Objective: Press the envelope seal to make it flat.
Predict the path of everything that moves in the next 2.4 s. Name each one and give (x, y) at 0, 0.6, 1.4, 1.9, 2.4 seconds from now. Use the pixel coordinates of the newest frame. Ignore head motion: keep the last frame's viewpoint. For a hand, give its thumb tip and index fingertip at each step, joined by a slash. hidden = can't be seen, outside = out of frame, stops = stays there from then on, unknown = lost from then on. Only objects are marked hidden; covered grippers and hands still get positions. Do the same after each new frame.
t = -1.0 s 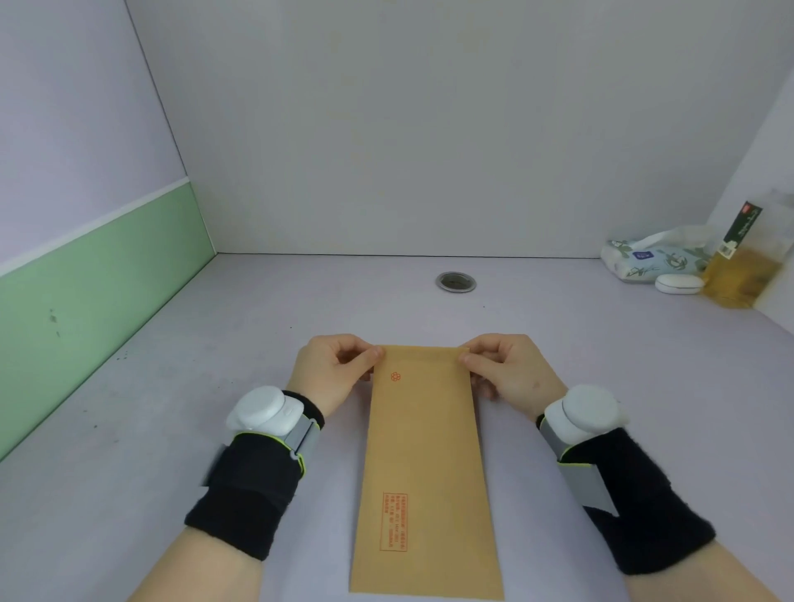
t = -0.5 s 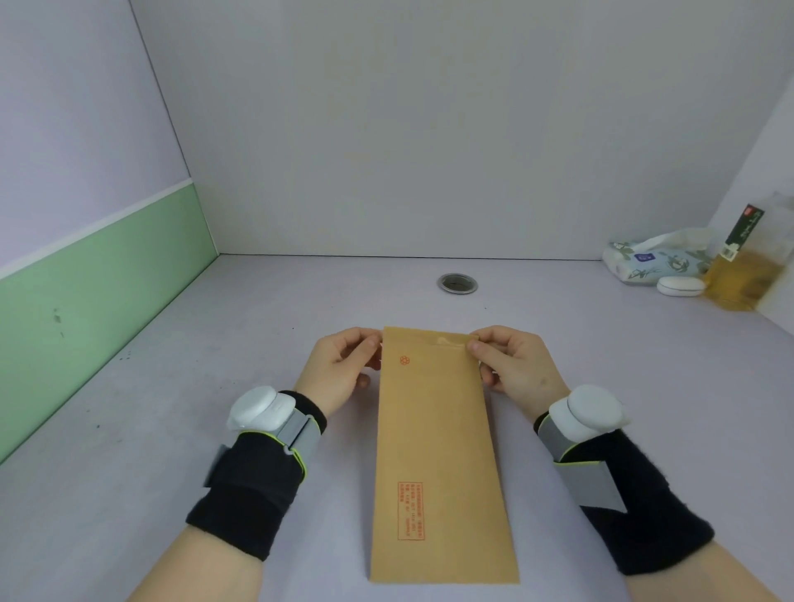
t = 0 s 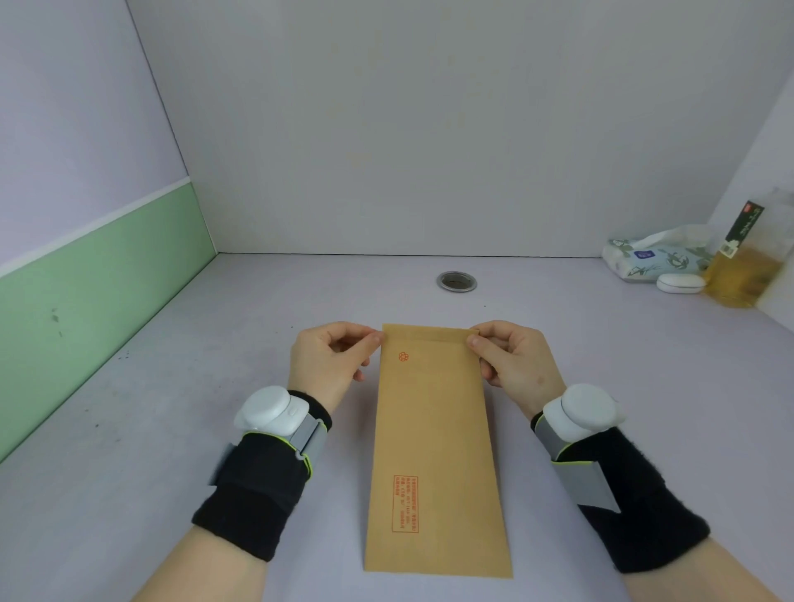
brown paper envelope: (434, 442) (435, 452) (435, 478) (431, 464) (430, 463)
left hand: (378, 334)/(380, 336) (379, 337)/(379, 349) (387, 363)/(370, 374) (404, 381)/(386, 371) (403, 374)/(387, 361)
right hand: (471, 338)/(464, 339) (465, 344)/(457, 345) (464, 367)/(454, 354) (502, 360)/(495, 350) (510, 341)/(509, 339)

